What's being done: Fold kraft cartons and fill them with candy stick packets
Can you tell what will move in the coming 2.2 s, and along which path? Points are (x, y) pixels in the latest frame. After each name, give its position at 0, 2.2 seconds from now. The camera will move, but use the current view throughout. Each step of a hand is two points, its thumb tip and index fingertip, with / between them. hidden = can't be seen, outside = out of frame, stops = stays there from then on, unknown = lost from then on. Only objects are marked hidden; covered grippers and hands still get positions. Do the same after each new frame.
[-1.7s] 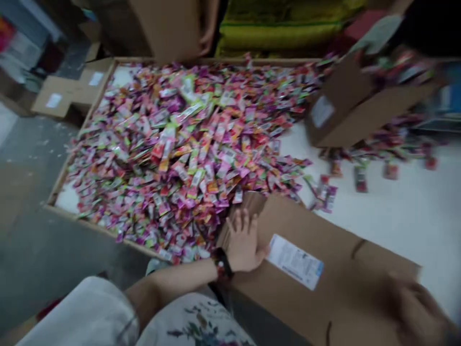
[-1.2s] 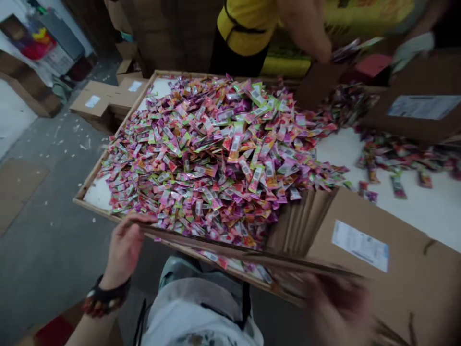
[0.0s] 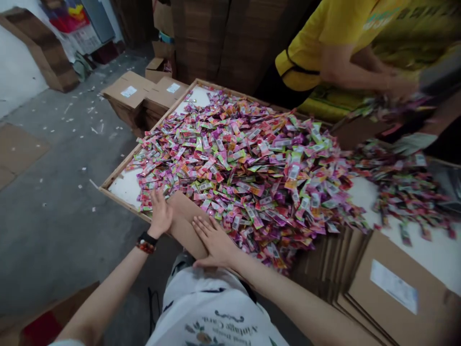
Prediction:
left hand: (177, 202)/(173, 189) (172, 232)/(177, 223)
right hand: (192, 267)/(192, 222) (196, 180)/(191, 180)

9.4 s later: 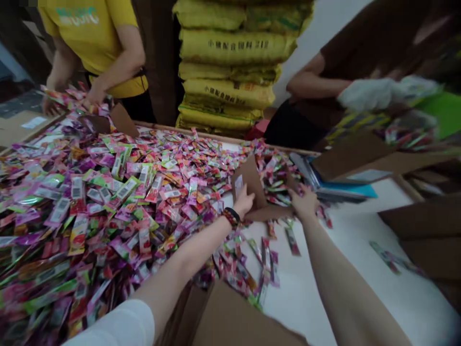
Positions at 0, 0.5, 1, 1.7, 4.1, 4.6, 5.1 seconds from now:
kraft carton with white label: (241, 320) outside outside outside outside outside outside
left hand: (258, 186)/(253, 177) outside/(207, 327) unknown

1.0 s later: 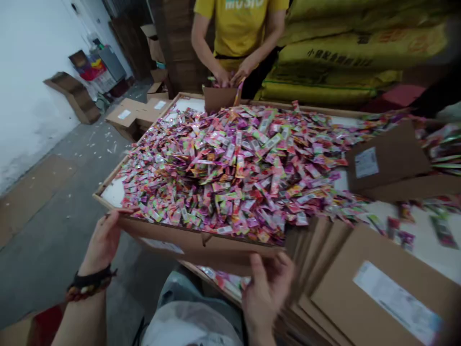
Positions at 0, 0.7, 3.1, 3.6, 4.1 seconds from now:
kraft carton with white label: (198, 248) (143, 223) (146, 212) (173, 215) (170, 218)
left hand: (120, 210)/(130, 211) (110, 204)/(119, 209) (125, 213)/(131, 211) (155, 217)/(163, 213) (153, 223)/(159, 217)
right hand: (256, 257)/(265, 249) (148, 220)/(166, 207) unknown

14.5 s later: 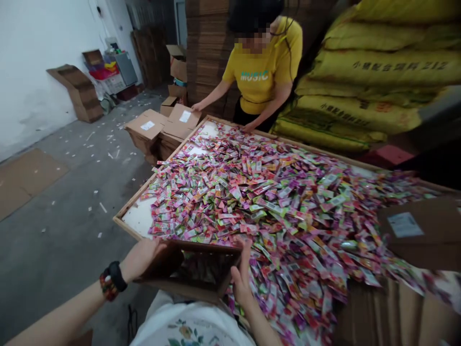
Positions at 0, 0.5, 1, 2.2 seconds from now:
kraft carton with white label: (193, 269) (207, 275) (206, 277) (150, 241)
left hand: (167, 243)/(165, 249) (187, 311)/(187, 286) (192, 276)/(201, 249) (129, 240)/(133, 241)
right hand: (233, 259)/(246, 236) (228, 251)/(229, 233) (229, 320)/(211, 267) (213, 203)/(206, 180)

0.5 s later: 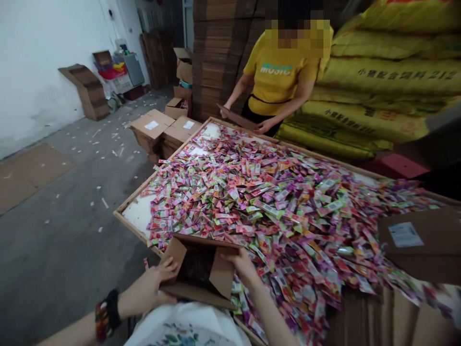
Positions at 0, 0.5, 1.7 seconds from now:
kraft carton with white label: (200, 270) (198, 273) (147, 236)
left hand: (178, 302)/(179, 279) (185, 271)/(195, 245) (127, 233)/(131, 236)
right hand: (221, 248)/(224, 232) (218, 315)/(204, 263) (211, 203)/(205, 180)

